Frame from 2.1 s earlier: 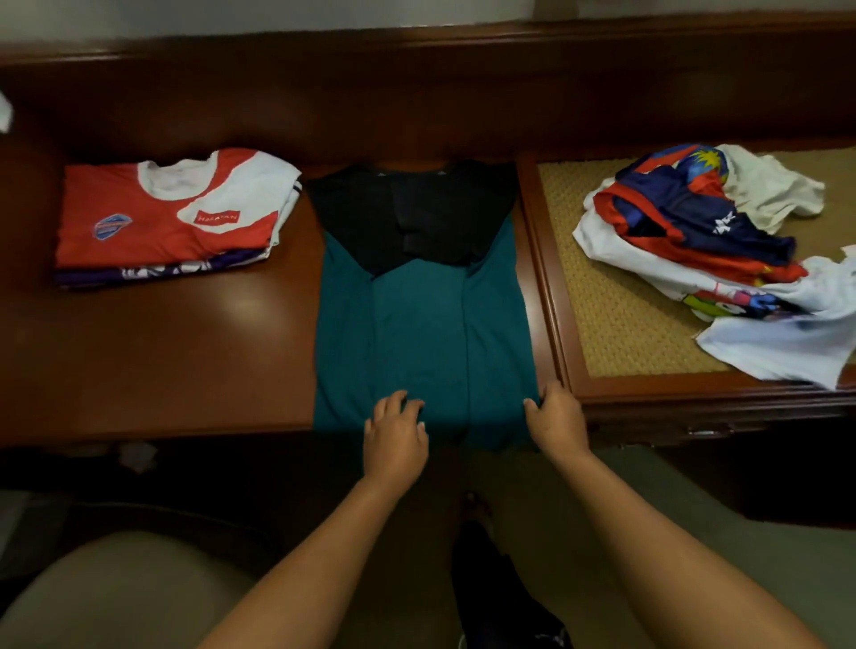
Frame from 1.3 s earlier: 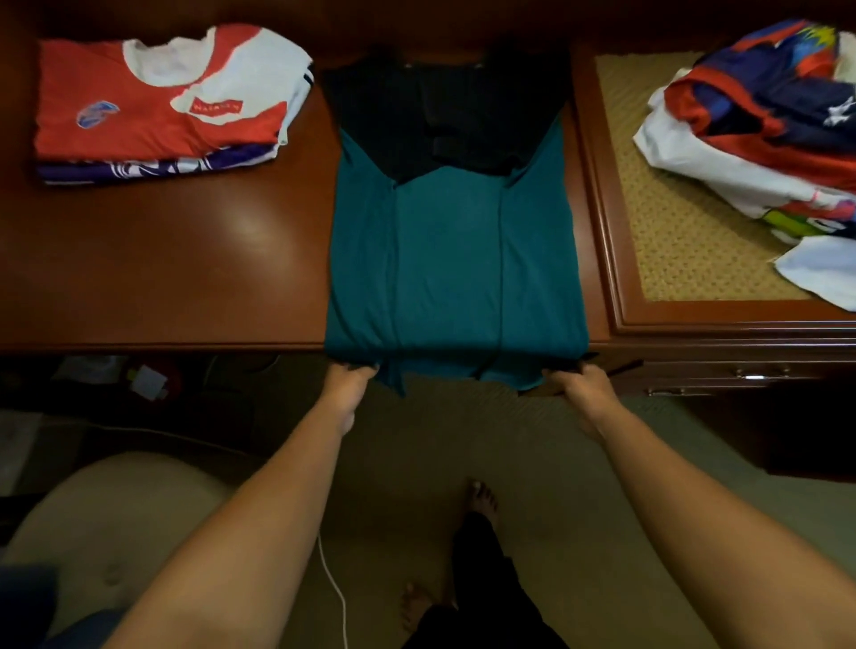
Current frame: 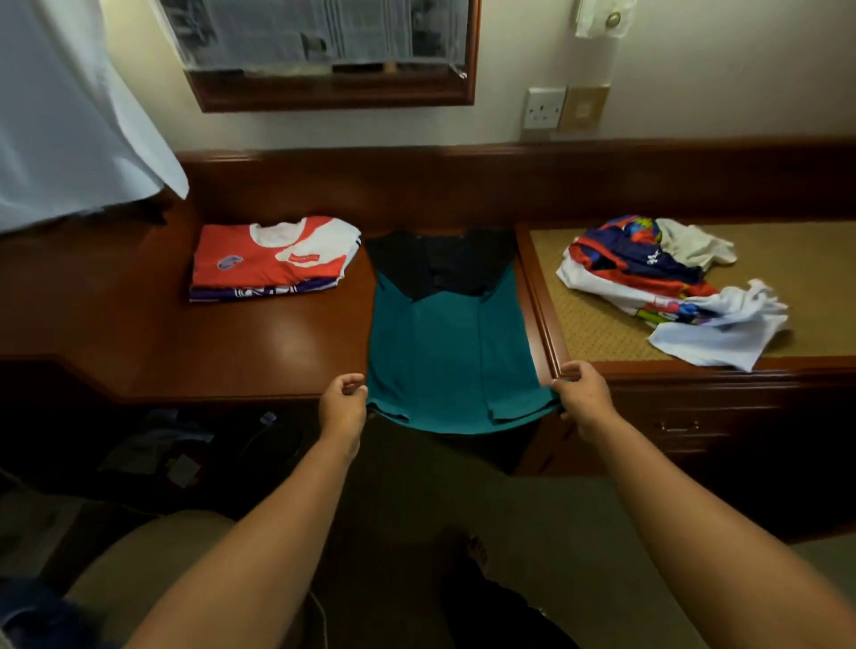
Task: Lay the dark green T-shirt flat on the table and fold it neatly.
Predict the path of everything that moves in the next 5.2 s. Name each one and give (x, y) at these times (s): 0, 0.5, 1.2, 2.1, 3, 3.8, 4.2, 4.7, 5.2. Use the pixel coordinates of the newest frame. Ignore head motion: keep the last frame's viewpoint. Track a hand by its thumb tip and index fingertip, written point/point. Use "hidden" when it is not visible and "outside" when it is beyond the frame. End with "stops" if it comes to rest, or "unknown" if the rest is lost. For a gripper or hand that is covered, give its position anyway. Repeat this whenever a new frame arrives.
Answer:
dark green T-shirt with black sleeves: (448, 335) (451, 295) (447, 292) (444, 286) (445, 283) (447, 249) (441, 238) (443, 247) (441, 238)
left hand: (362, 389)/(363, 377) (373, 319)/(384, 305) (383, 309)/(384, 307) (378, 300)/(380, 289) (383, 360)/(361, 354) (366, 271)/(373, 259) (368, 228)/(373, 220) (377, 226)/(378, 227) (419, 252)/(415, 245)
right hand: (555, 382)/(558, 371) (537, 311)/(521, 302) (509, 309)/(513, 298) (509, 294)/(513, 281) (515, 358)/(520, 335) (527, 264)/(524, 253) (516, 226)/(509, 217) (502, 226)/(497, 222) (453, 252)/(456, 243)

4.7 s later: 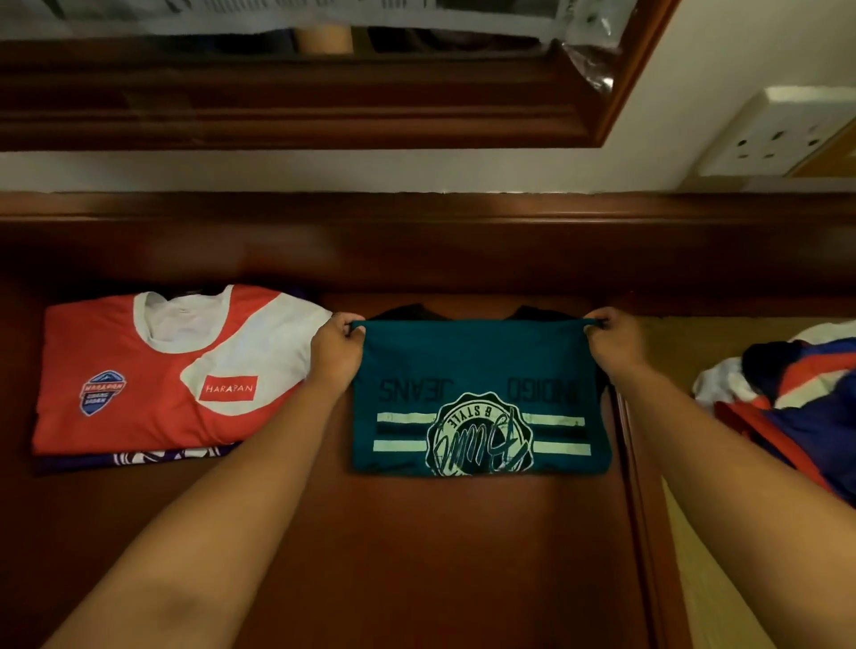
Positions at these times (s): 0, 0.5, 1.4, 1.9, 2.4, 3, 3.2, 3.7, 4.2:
dark green T-shirt with black sleeves: (477, 392) (475, 392) (473, 396) (476, 397) (473, 470) (452, 507) (450, 504) (549, 569) (434, 515)
left hand: (357, 326)/(360, 321) (432, 388)/(426, 358) (424, 436)/(404, 390) (379, 414)/(350, 401) (360, 495)/(344, 484) (574, 468)/(555, 465) (539, 474)/(545, 481) (565, 503)/(589, 485) (312, 537)/(314, 526)
right hand: (588, 327)/(581, 321) (495, 387)/(500, 355) (547, 398)/(558, 361) (568, 419)/(600, 403) (577, 479)/(583, 451) (576, 520)/(576, 454) (593, 533)/(594, 472) (588, 515)/(553, 525) (578, 537)/(592, 509)

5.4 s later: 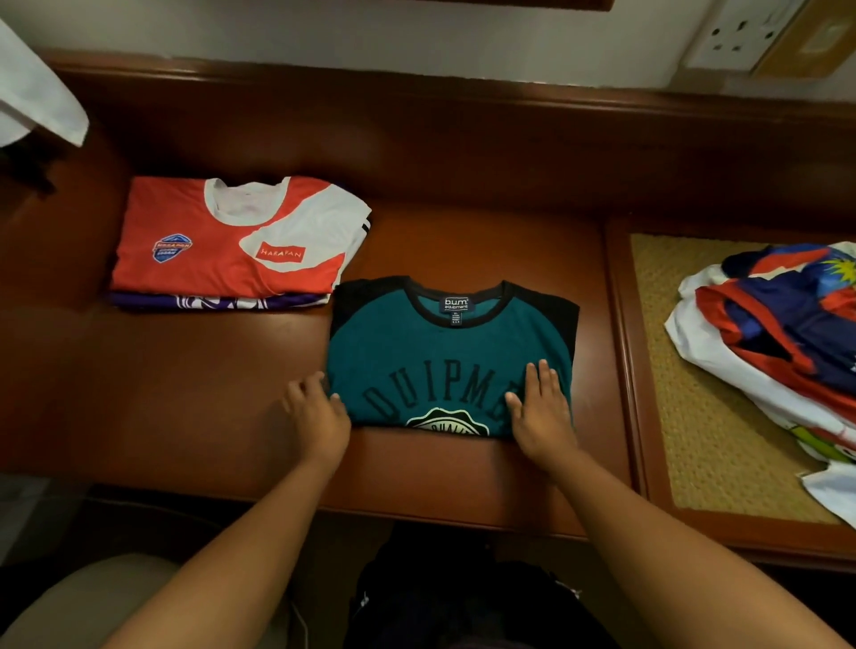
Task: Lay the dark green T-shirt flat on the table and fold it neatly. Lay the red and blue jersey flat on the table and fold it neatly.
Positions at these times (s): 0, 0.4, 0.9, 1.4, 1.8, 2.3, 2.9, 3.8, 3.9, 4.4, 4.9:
dark green T-shirt with black sleeves: (451, 359) (452, 359) (453, 362) (457, 379) (448, 368) (261, 240) (226, 224) (229, 228) (233, 232) (226, 234) (226, 234)
left hand: (334, 397)/(322, 380) (379, 403)/(363, 365) (360, 337)/(348, 353) (351, 355)/(332, 307) (324, 342)/(336, 306) (127, 220)/(136, 184) (118, 208)/(131, 178) (175, 244)/(171, 226) (176, 250)/(173, 231) (256, 270)/(252, 247) (565, 394)/(552, 347)
right hand: (510, 390)/(535, 361) (506, 386)/(526, 353) (538, 355)/(552, 364) (563, 371)/(564, 331) (573, 343)/(577, 290) (379, 208)/(384, 162) (317, 210)/(323, 179) (280, 235)/(301, 210) (289, 247)/(316, 227) (363, 287)/(390, 270) (650, 442)/(676, 416)

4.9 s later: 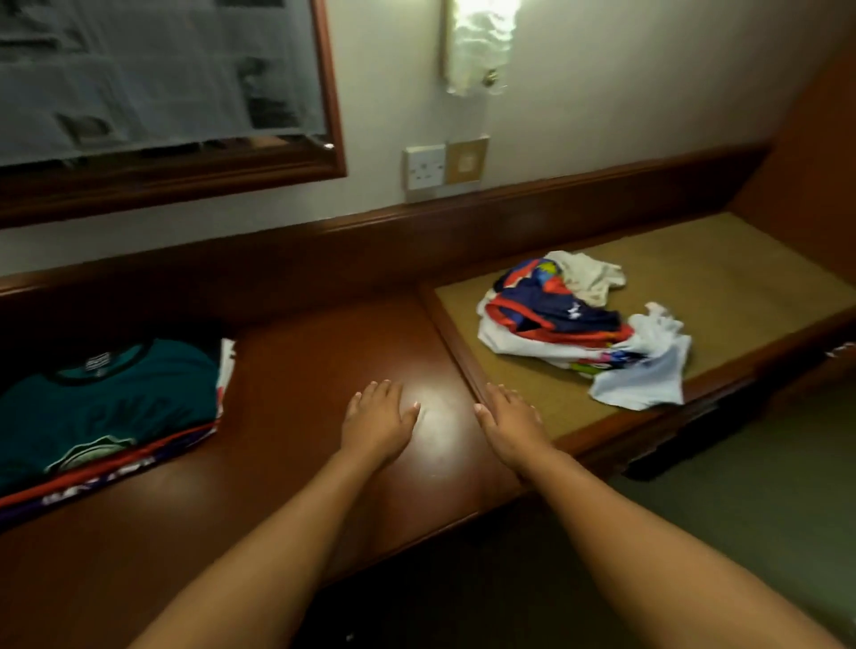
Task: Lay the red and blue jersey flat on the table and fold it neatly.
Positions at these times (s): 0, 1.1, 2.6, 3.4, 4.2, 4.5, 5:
red and blue jersey: (548, 308) (521, 333) (420, 342) (344, 562) (461, 503) (421, 523) (386, 556)
left hand: (416, 399)/(399, 376) (508, 294)/(506, 290) (286, 292)/(276, 262) outside outside outside outside
right hand: (477, 404)/(488, 384) (595, 290)/(584, 287) outside outside unknown

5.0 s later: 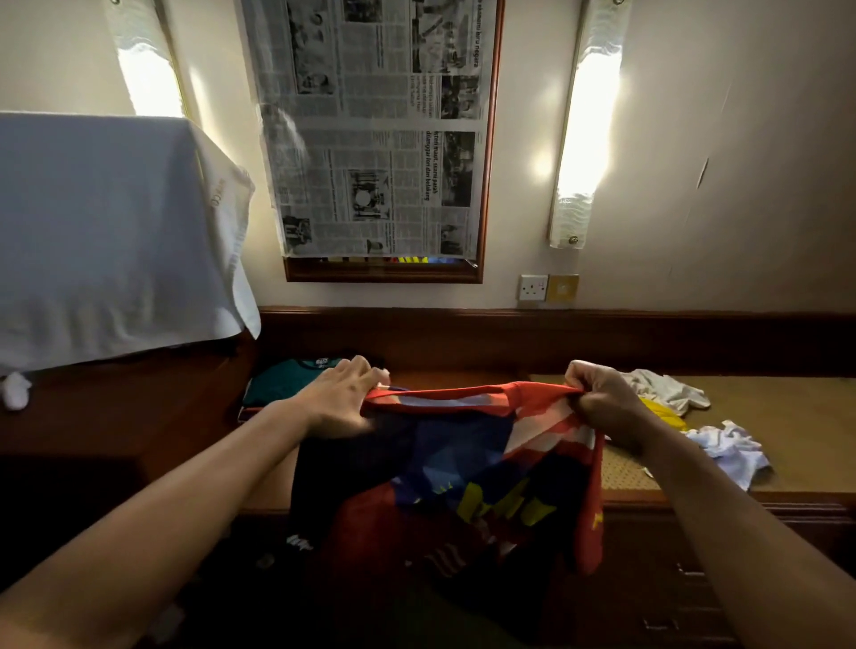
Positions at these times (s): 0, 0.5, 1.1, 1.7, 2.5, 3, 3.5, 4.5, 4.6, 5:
red and blue jersey: (448, 482) (458, 498) (449, 488) (444, 502) (455, 434) (448, 420) (449, 438) (449, 443) (451, 440) (459, 444)
left hand: (386, 426)/(387, 379) (362, 378)/(362, 372) (342, 383)/(350, 370) (365, 433)/(363, 433) (380, 377)/(378, 382) (386, 362)/(380, 361) (408, 459)/(406, 438) (371, 498)/(369, 502) (372, 496)/(374, 498) (330, 504)/(333, 511)
right hand: (582, 412)/(576, 397) (547, 409)/(549, 424) (558, 375)/(558, 373) (584, 405)/(573, 400) (530, 372)/(526, 373) (506, 352)/(507, 353) (498, 433)/(503, 436) (543, 494)/(545, 498) (546, 480)/(546, 483) (566, 481)/(575, 473)

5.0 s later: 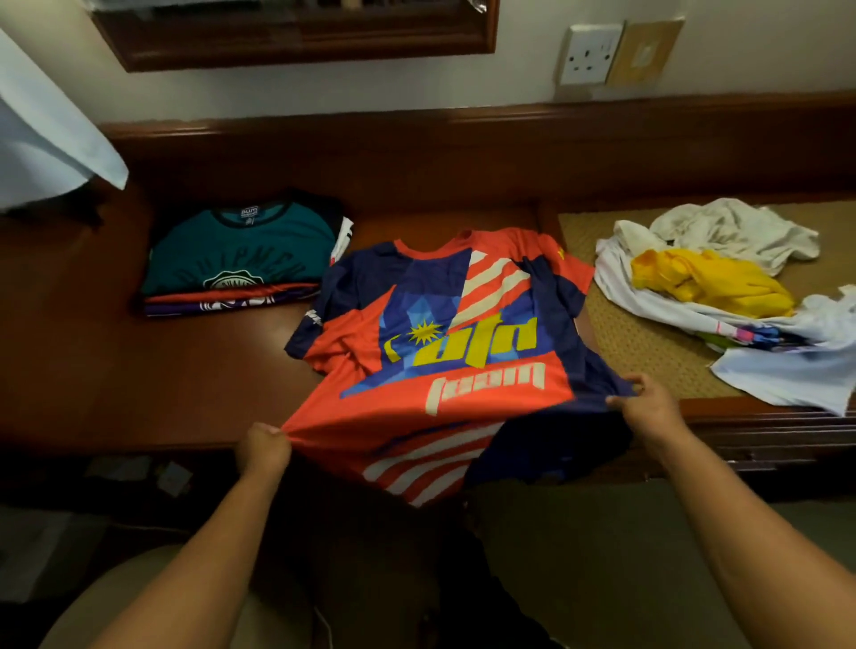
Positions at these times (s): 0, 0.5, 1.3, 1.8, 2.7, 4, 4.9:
red and blue jersey: (452, 351) (444, 361) (451, 351) (446, 318) (442, 321) (446, 338) (446, 327)
left hand: (278, 441)/(285, 445) (361, 433)/(357, 401) (379, 288)/(365, 278) (365, 220)/(359, 225) (392, 337)/(384, 327) (325, 396)/(316, 384) (348, 281)/(346, 264)
right hand: (603, 402)/(616, 386) (513, 423)/(516, 393) (504, 263)/(502, 251) (516, 210)/(514, 216) (495, 323)/(503, 317) (579, 373)/(582, 367) (469, 236)/(464, 233)

